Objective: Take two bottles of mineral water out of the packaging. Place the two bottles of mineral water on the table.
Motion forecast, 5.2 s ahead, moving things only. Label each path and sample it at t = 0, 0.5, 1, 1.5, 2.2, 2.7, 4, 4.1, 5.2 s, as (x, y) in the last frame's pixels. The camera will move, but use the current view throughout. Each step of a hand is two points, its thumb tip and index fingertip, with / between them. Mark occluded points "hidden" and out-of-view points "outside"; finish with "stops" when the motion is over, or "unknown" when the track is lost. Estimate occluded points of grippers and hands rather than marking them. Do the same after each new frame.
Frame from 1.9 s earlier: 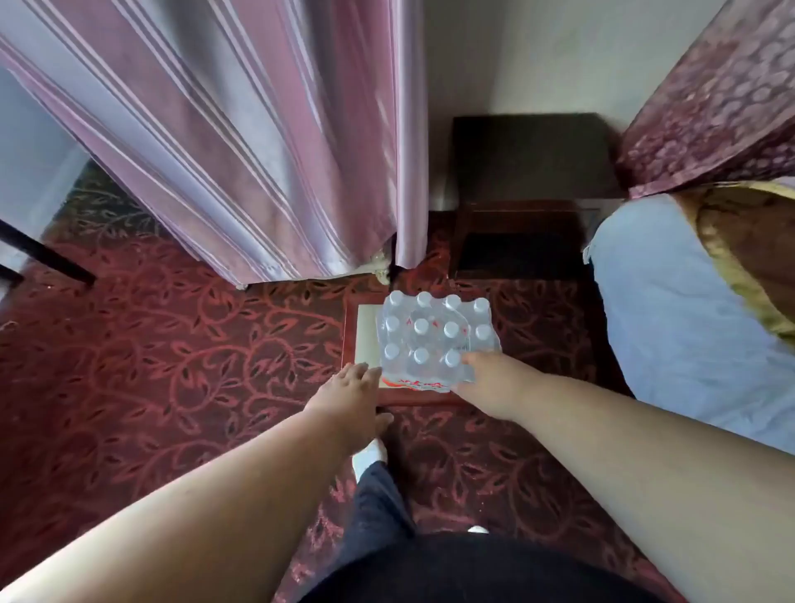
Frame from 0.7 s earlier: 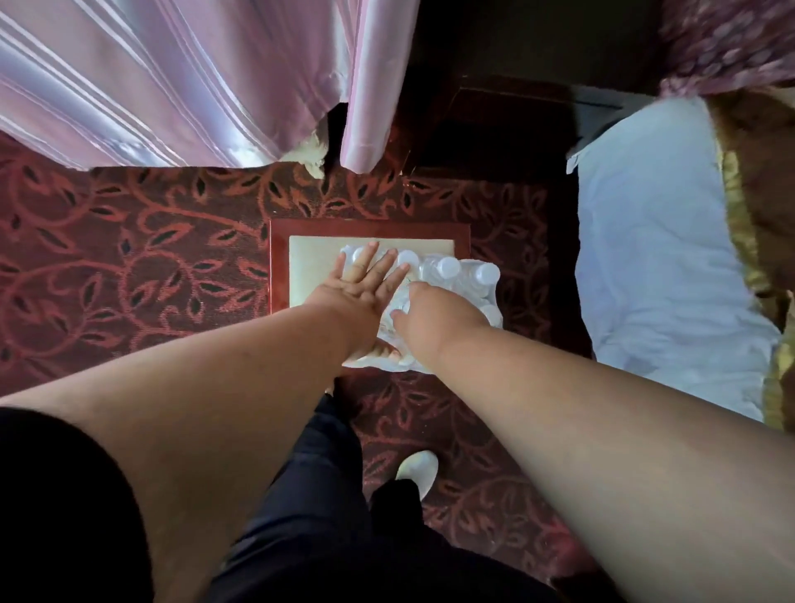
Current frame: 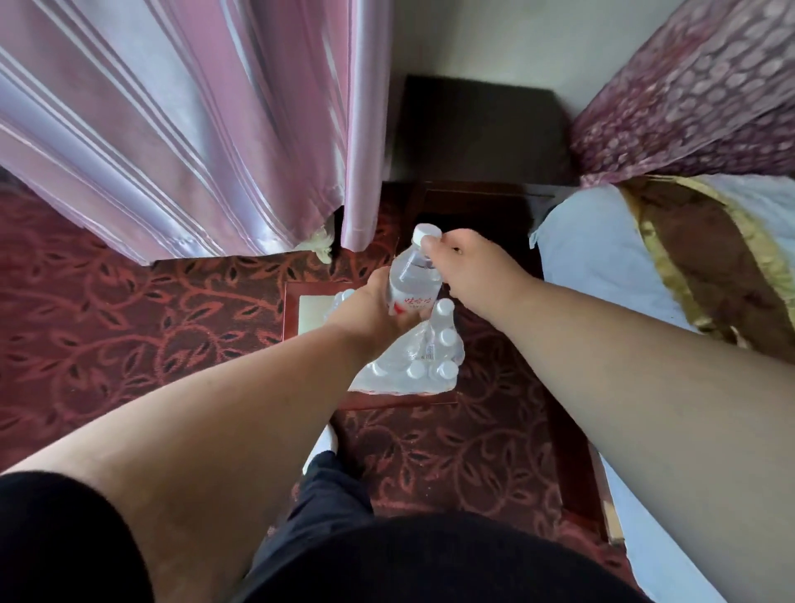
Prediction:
clear water bottle with white cap and red-white label: (411, 296) (388, 319) (377, 325) (383, 327) (384, 328) (378, 330) (367, 181) (313, 125) hidden
clear water bottle with white cap and red-white label: (413, 344) (413, 344) (413, 344) (411, 345) (446, 310) (418, 322) (460, 154) (441, 78) hidden
left hand: (434, 307)/(400, 275) (406, 307)/(383, 320) (396, 293)/(363, 281) (397, 296)/(364, 285) (396, 293)/(364, 282) (386, 285)/(361, 286) (408, 121)/(368, 134) (359, 11)/(308, 41) unknown
right hand: (422, 234)/(429, 258) (367, 351)/(402, 323) (412, 333)/(416, 319) (420, 344)/(417, 340) (469, 306)/(480, 277) (413, 254)/(411, 248) (432, 137)/(422, 89) (403, 54)/outside unknown

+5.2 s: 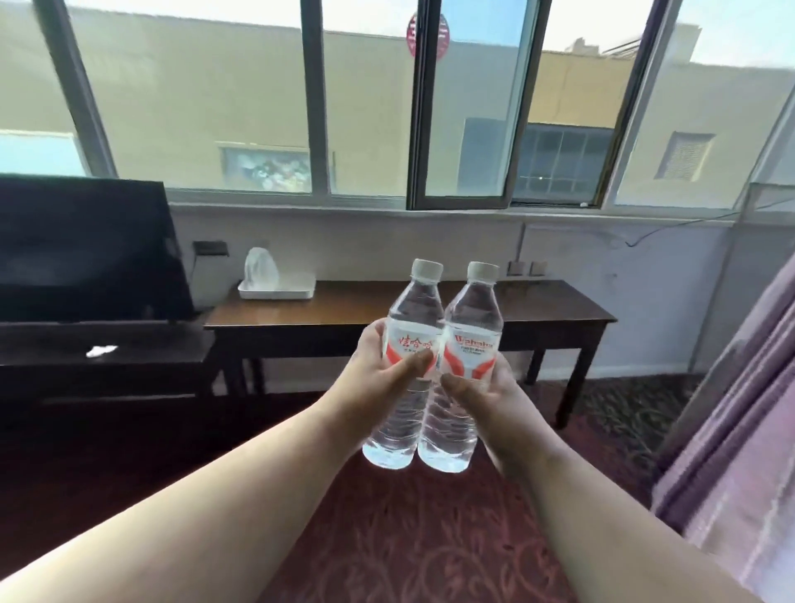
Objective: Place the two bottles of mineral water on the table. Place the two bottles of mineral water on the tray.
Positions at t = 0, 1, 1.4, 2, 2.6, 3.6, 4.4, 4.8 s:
clear water bottle with white cap and red-white label: (406, 367) (301, 241) (293, 249) (287, 279) stops
clear water bottle with white cap and red-white label: (463, 368) (324, 238) (311, 246) (303, 280) (302, 281) (303, 282) (302, 274) (303, 284)
left hand: (439, 354)/(412, 323) (310, 239)/(305, 231) (299, 253)/(297, 243) (293, 282)/(286, 274) (294, 265)/(284, 257) (300, 260)/(308, 263) stops
right hand: (435, 380)/(449, 348) (315, 243)/(311, 233) (305, 253)/(304, 243) (300, 283)/(299, 281) (300, 289)/(302, 274) (301, 282)/(307, 278) (295, 271)/(299, 271) (300, 286)/(307, 279)

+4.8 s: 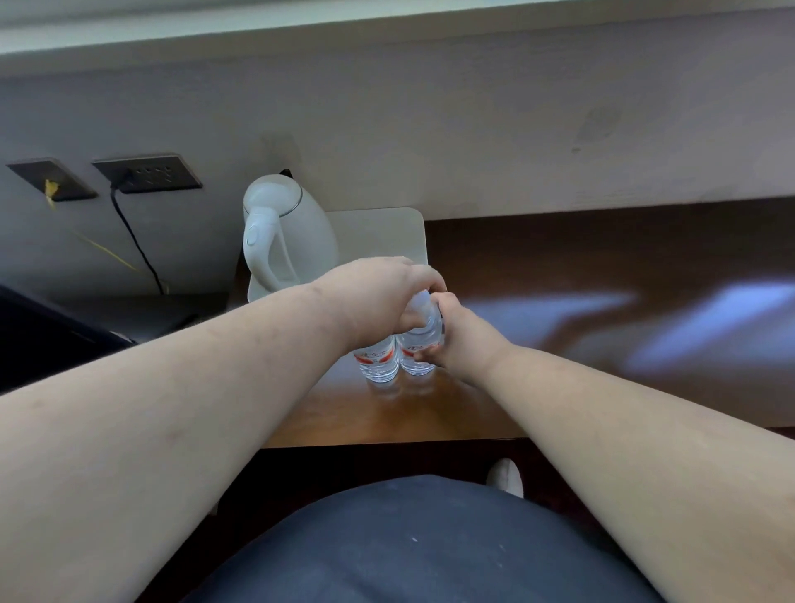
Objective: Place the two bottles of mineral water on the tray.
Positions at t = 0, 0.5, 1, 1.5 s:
clear water bottle with white cap and red-white label: (376, 352) (373, 338) (351, 254) (352, 178)
clear water bottle with white cap and red-white label: (420, 333) (418, 331) (398, 247) (389, 176)
left hand: (420, 309)/(438, 283) (382, 358)/(371, 303) (355, 268)/(354, 218) (344, 182)/(340, 168)
right hand: (414, 351)/(427, 306) (415, 349)/(411, 334) (385, 265)/(388, 254) (376, 191)/(383, 186)

